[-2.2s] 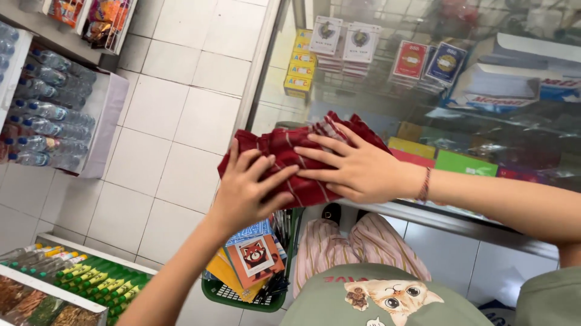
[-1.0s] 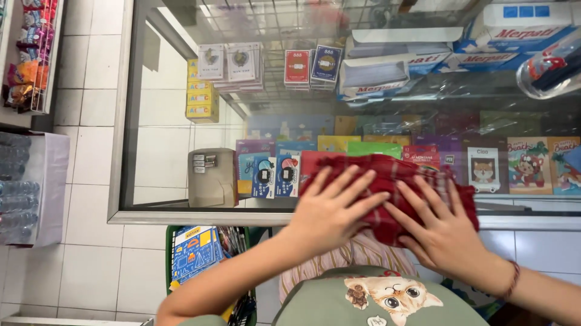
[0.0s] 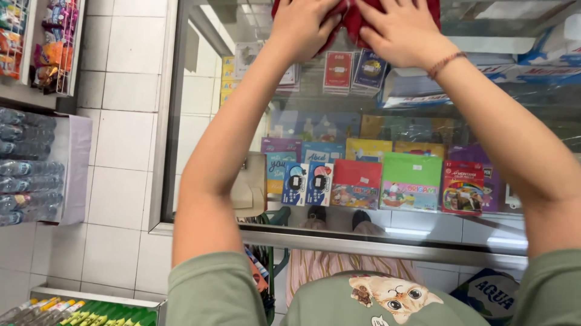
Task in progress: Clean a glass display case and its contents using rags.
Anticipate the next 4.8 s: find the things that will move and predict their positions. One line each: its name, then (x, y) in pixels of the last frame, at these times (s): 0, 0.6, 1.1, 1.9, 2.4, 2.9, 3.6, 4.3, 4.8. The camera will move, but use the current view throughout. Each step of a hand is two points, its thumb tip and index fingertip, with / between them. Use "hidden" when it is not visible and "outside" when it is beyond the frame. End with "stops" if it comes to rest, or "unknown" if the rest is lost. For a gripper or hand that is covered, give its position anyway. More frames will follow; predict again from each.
red striped rag: (352, 20) (327, 214) (274, 43) (291, 158) (410, 212) (456, 222) (198, 210) outside outside
left hand: (336, 26)/(341, 6) (299, 241)/(314, 213) (258, 52)/(265, 25) (271, 192)/(285, 165) (384, 241)/(417, 236) (425, 255)/(459, 253) (189, 215)/(188, 212) (508, 265)/(573, 230) outside
right hand: (364, 38)/(357, 5) (351, 249)/(323, 221) (291, 68)/(273, 35) (324, 197)/(290, 172) (425, 243)/(409, 232) (450, 244)/(447, 240) (228, 231)/(200, 224) outside outside

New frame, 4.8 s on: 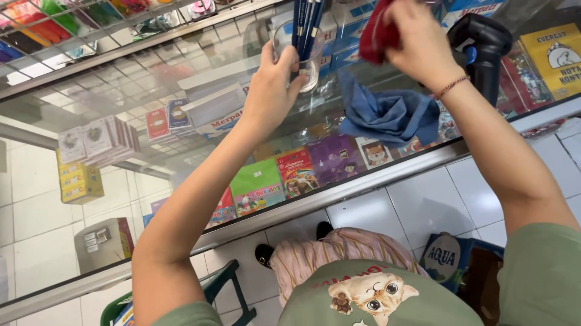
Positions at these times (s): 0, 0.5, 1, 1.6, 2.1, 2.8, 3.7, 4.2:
red striped rag: (379, 32) (407, 52) (407, 52) (407, 52) (407, 52) hidden hidden hidden
blue rag: (389, 113) (391, 120) (394, 126) (372, 176) (294, 216) (245, 305) outside (181, 322)
glass of dark blue pencils: (298, 59) (400, 117) (481, 154) (417, 165) (322, 215) (208, 291) (156, 308) outside
left hand: (305, 82)/(298, 57) (381, 151)/(374, 133) (370, 151)/(377, 121) (414, 223)/(363, 158) (324, 250)/(275, 213) (250, 318)/outside outside outside
right hand: (395, 45)/(397, 23) (388, 158)/(403, 75) (494, 167)/(488, 120) (415, 200)/(401, 130) (326, 266)/(306, 164) outside/(199, 228) outside/(149, 253) outside/(147, 276)

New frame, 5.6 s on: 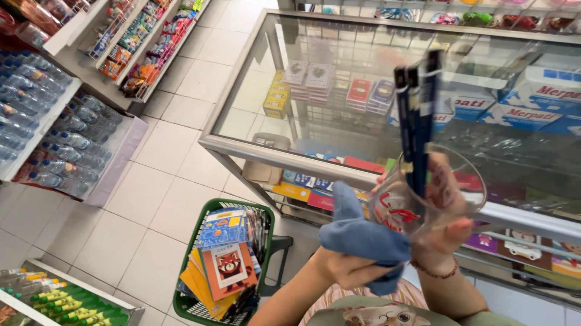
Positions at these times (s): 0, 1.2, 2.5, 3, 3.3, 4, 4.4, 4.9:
blue rag: (363, 240) (472, 256) (480, 221) (342, 138) (345, 100) (330, 111) stops
glass of dark blue pencils: (427, 195) outside hidden (553, 223) outside outside outside outside
left hand: (379, 264)/(395, 259) (470, 269)/(452, 225) (503, 243)/(519, 226) (357, 168)/(368, 130) (365, 140)/(356, 91) outside outside outside
right hand: (471, 229)/(410, 162) outside/(556, 177) (544, 214)/(472, 176) (567, 262)/(568, 186) outside outside outside outside

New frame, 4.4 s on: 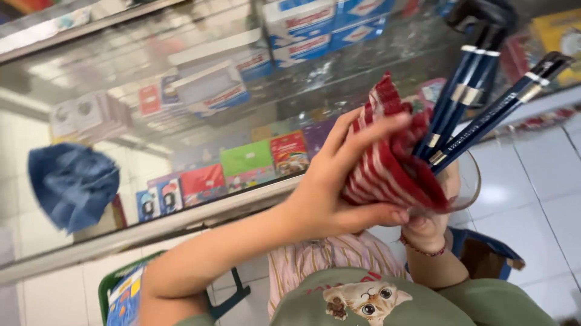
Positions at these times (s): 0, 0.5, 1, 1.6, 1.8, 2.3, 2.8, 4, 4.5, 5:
red striped rag: (392, 158) (331, 219) (248, 244) (157, 261) (128, 275) (127, 285) (99, 258) (187, 218) (187, 218) (75, 188)
glass of dark blue pencils: (445, 177) (381, 165) (326, 160) (202, 196) (193, 217) (238, 181) (199, 195) (221, 174) (238, 157) (239, 168)
left hand: (402, 235)/(401, 140) (349, 229)/(341, 225) (300, 220)/(263, 218) (222, 244)/(176, 238) (201, 263)/(165, 260) (199, 262)/(150, 259) (174, 246)/(124, 224) (212, 211)/(212, 198) (177, 207)/(183, 193) (210, 193)/(169, 130)
right hand: (420, 217)/(418, 142) (415, 209)/(375, 133) (322, 131)/(303, 131) (193, 203)/(211, 152) (196, 256)/(184, 170) (232, 165)/(222, 159) (207, 214)/(209, 163) (207, 206)/(238, 137) (215, 185)/(250, 128) (216, 193)/(244, 136)

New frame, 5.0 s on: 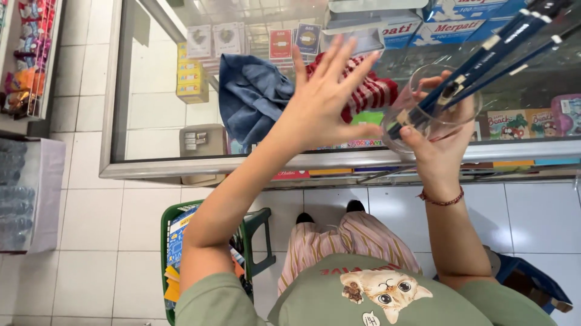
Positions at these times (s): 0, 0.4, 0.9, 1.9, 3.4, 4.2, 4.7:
glass of dark blue pencils: (429, 110) (337, 127) (239, 99) outside outside outside outside
left hand: (376, 131)/(372, 52) (359, 143)/(350, 68) (236, 69)/(215, 21) (161, 21)/outside (162, 27)/outside (175, 56)/(125, 15) (315, 90)/(309, 48)
right hand: (398, 130)/(441, 80) (341, 155)/(337, 100) (252, 107)/(238, 81) (139, 7)/outside (158, 22)/outside (278, 29)/outside (464, 100)/(471, 71)

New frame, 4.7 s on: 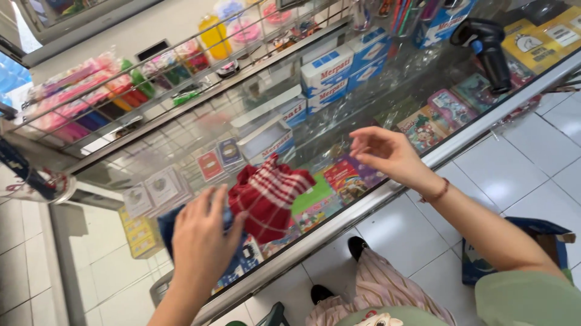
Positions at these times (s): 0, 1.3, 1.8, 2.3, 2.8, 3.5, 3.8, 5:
glass of multicolored pens: (402, 23) (413, 39) (390, 75) (379, 76) (387, 64) (400, 62) (409, 55) (483, 15)
glass of a few black pens: hidden hidden hidden outside outside (571, 15) outside outside
left hand: (241, 214)/(219, 186) (399, 58)/(395, 47) (377, 108)/(368, 99) (361, 114)/(354, 105) (363, 107)/(355, 99) (368, 101)/(363, 91) (370, 95)/(367, 86) (410, 109)/(401, 73)
right hand: (358, 161)/(349, 140) (399, 68)/(410, 30) (471, 19)/outside outside outside (543, 41)/(561, 31) (570, 44)/outside unknown

